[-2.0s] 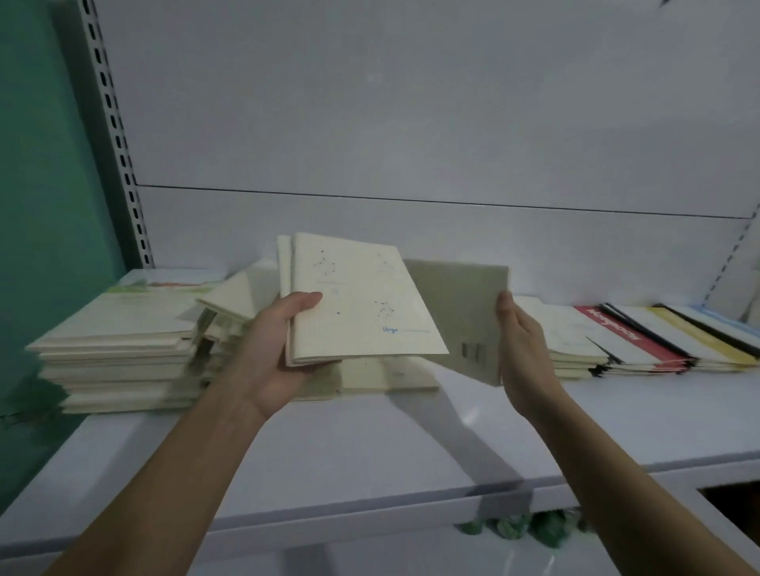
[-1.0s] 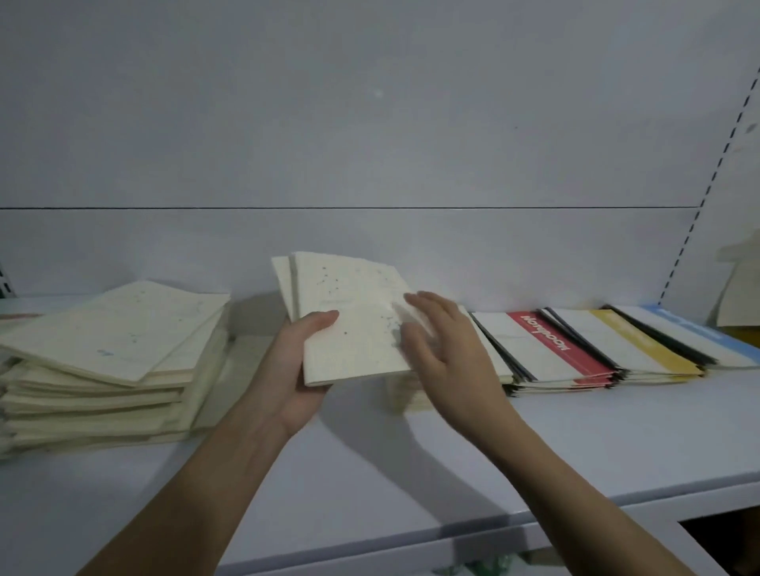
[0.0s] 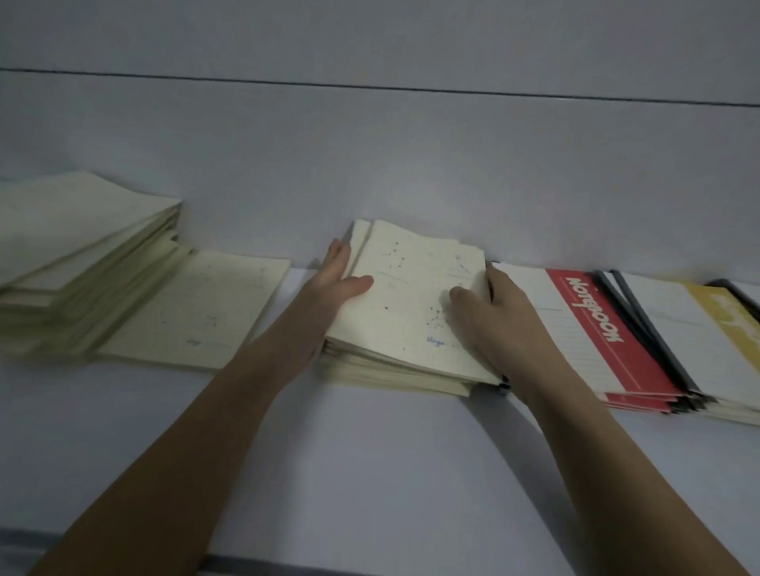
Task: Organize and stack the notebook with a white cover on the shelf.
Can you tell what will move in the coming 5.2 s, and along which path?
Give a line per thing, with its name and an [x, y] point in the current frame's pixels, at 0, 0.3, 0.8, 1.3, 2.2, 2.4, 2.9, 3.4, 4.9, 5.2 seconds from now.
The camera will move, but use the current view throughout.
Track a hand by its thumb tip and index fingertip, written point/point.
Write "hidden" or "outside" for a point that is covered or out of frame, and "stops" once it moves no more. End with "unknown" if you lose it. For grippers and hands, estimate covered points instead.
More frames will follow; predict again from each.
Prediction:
cream constellation notebook: [412, 303] [415, 301] [416, 298] [428, 293] stops
cream constellation notebook: [199, 309] [199, 309] [199, 309] [199, 309] [163, 317] [152, 335] [118, 262] [4, 297] hidden hidden
cream constellation notebook: hidden hidden hidden hidden hidden hidden [143, 366] hidden outside outside
left hand: [370, 275]/[369, 236] [377, 281]/[395, 253] [359, 260]/[386, 239] [201, 342]/[219, 329] [15, 352]/[72, 372] [84, 383]/[139, 377] outside/[6, 228] outside outside outside
right hand: [460, 290]/[459, 280] [455, 282]/[457, 289] [466, 283]/[464, 276] [263, 309]/[237, 313] [110, 370]/[147, 364] [45, 441]/[100, 400] [144, 376]/[169, 335] [139, 344]/[150, 366] outside outside

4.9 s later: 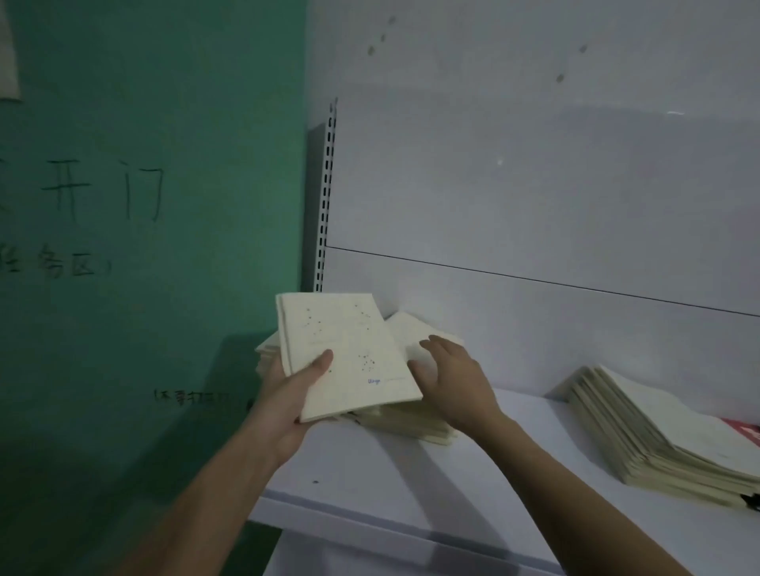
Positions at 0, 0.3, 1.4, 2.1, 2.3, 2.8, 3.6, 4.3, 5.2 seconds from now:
cream constellation notebook: [344, 354] [334, 378] [366, 323] hidden hidden hidden hidden hidden hidden
cream constellation notebook: [416, 335] [416, 335] [445, 334] [560, 357] [649, 381] [670, 413] stops
cream constellation notebook: hidden hidden hidden [433, 353] [433, 353] [433, 353] [433, 353] [423, 333] [313, 349]
left hand: [334, 358]/[321, 336] [318, 391]/[307, 346] [354, 332]/[333, 307] [550, 363]/[543, 344] [637, 385]/[627, 363] [664, 407]/[636, 373] [372, 339]/[387, 336] [390, 320]/[409, 344] [307, 355]/[299, 324]
right hand: [411, 359]/[421, 346] [386, 371]/[402, 347] [471, 345]/[451, 330] [616, 356]/[605, 341] [703, 399]/[690, 384] [706, 428]/[698, 426] [404, 383]/[420, 341] [445, 353]/[429, 320] [403, 377]/[423, 334]

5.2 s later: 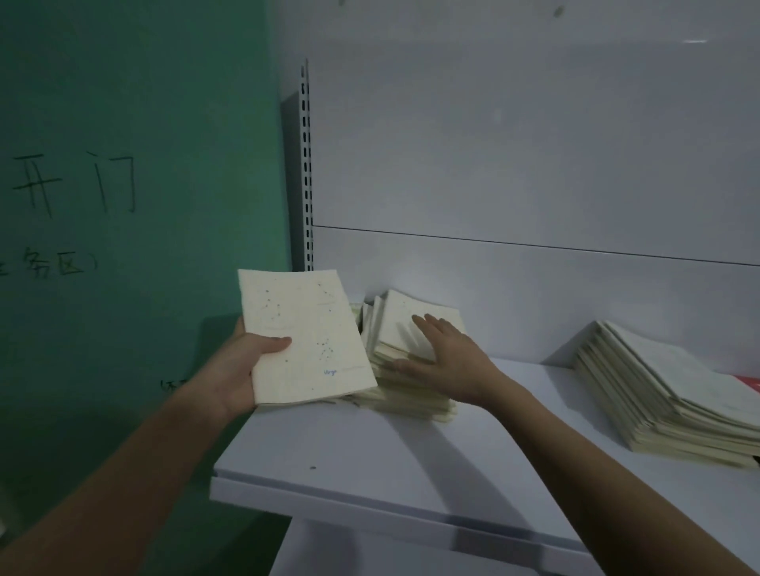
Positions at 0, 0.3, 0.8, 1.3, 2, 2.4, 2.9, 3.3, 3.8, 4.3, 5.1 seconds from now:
cream constellation notebook: [303, 336] [291, 368] [251, 353] [216, 326] [251, 310] hidden hidden hidden hidden hidden hidden
cream constellation notebook: [416, 324] [415, 334] [298, 369] [276, 375] [252, 322] hidden hidden hidden hidden hidden hidden
plain cream notebook: hidden hidden [408, 340] [411, 335] [295, 356] [444, 349] [551, 399] [535, 389] stops
left hand: [293, 345]/[285, 312] [273, 376]/[270, 340] [290, 353]/[296, 349] [255, 365]/[265, 355] [288, 344]/[287, 327] [418, 335]/[413, 329] [532, 417]/[527, 387] [549, 417]/[499, 374] [559, 437]/[518, 379] [552, 424]/[516, 372] [329, 356]/[343, 364]
right hand: [396, 360]/[417, 313] [401, 375]/[405, 333] [282, 444]/[271, 390] [384, 383]/[395, 357] [273, 411]/[280, 369] [485, 378]/[480, 360] [586, 412]/[582, 398] [565, 407]/[578, 396] [572, 405]/[572, 402] [561, 408]/[556, 390] [425, 381]/[401, 355]

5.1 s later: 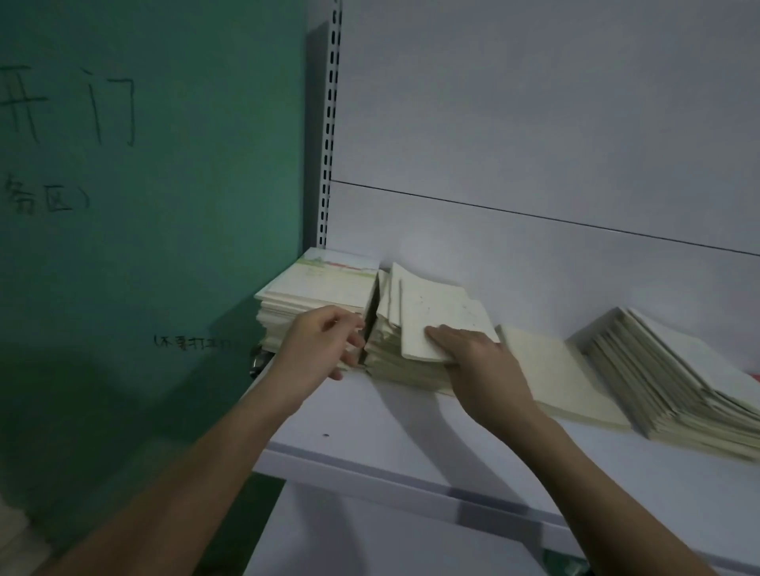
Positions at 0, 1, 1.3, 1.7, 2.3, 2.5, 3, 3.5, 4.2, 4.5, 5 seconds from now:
cream constellation notebook: [442, 318] [309, 307] [329, 309] [304, 279] [221, 279] [227, 279] [308, 264] hidden hidden hidden hidden
cream notebook: hidden [428, 306] [422, 299] [358, 311] [295, 315] [301, 315] [345, 338] hidden hidden hidden hidden
cream notebook: hidden hidden hidden [429, 311] [429, 311] [421, 309] [381, 298] [498, 333] [565, 366] stops
left hand: [352, 318]/[366, 327] [287, 314]/[291, 290] [311, 311]/[309, 277] [346, 293]/[351, 297] [263, 302]/[271, 298] [268, 304]/[277, 298] [358, 269]/[378, 284] [467, 317]/[449, 302] [540, 377]/[521, 350] [547, 376]/[518, 365] [563, 413]/[534, 363]
right hand: [452, 353]/[427, 323] [382, 359]/[407, 308] [450, 308]/[438, 290] [344, 361]/[333, 323] [383, 355]/[406, 328] [432, 331]/[419, 312] [398, 345]/[382, 311] [552, 361]/[533, 352] [599, 378]/[612, 352] [591, 397]/[599, 387] [589, 391]/[594, 379]

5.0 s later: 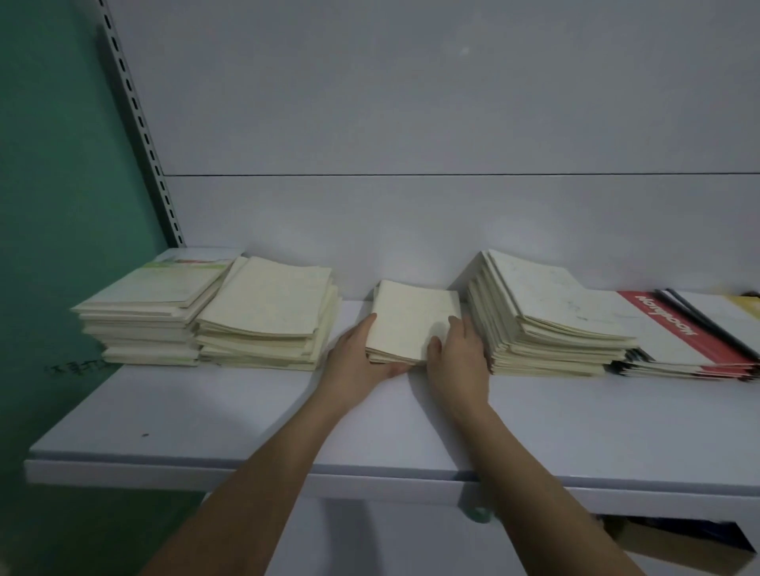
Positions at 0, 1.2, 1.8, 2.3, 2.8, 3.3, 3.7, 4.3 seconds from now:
cream notebook: [413, 321] [377, 324] stops
cream notebook: [268, 297] [264, 302] [173, 280] [134, 294] [140, 312] [72, 280] [52, 269] [145, 275]
cream notebook: hidden hidden hidden [235, 293] [155, 294] [145, 306] [122, 301] [151, 280]
cream notebook: hidden hidden hidden hidden hidden [234, 289] [236, 298] [170, 310]
left hand: [408, 367]/[385, 323] [141, 335]/[154, 332] [143, 283]/[166, 284] [88, 300]/[109, 289] [109, 291]/[135, 287] [90, 301]/[113, 293] [70, 293]/[94, 288] [161, 309]/[174, 288]
right hand: [439, 340]/[448, 327] [222, 346]/[231, 309] [138, 343]/[110, 282] [213, 352]/[242, 292] [169, 307]/[151, 274] [220, 307]/[244, 286] [239, 323]/[247, 310] [145, 342]/[160, 299]

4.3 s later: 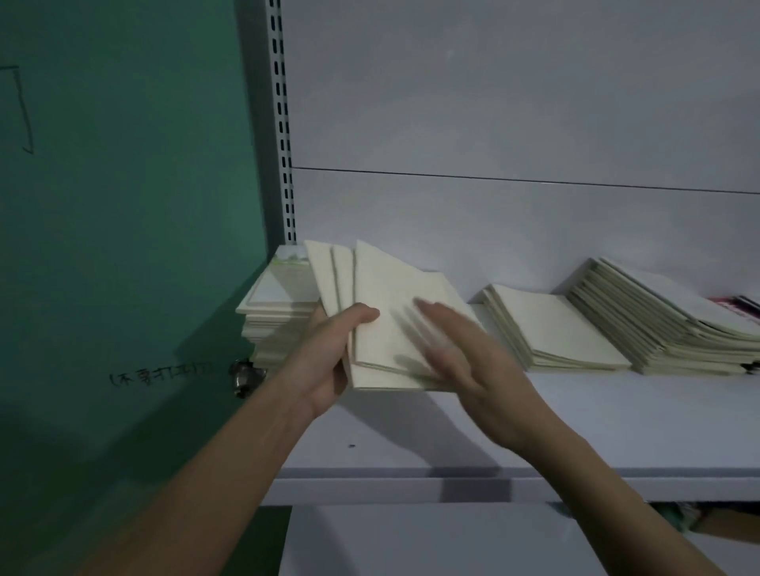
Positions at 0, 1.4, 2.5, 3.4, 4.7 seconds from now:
cream notebook: [404, 311] [579, 311] [584, 314] stops
cream notebook: hidden [421, 300] [421, 300] [345, 274] [300, 271]
cream notebook: hidden hidden hidden [439, 295] [367, 300]
left hand: [379, 310]/[372, 288] [545, 319]/[524, 294] [378, 320]/[387, 316] [343, 282]/[331, 252] [346, 287]/[341, 270]
right hand: [428, 346]/[413, 300] [593, 323]/[585, 301] [396, 356]/[409, 302] [402, 362]/[429, 294] [417, 302]/[394, 279]

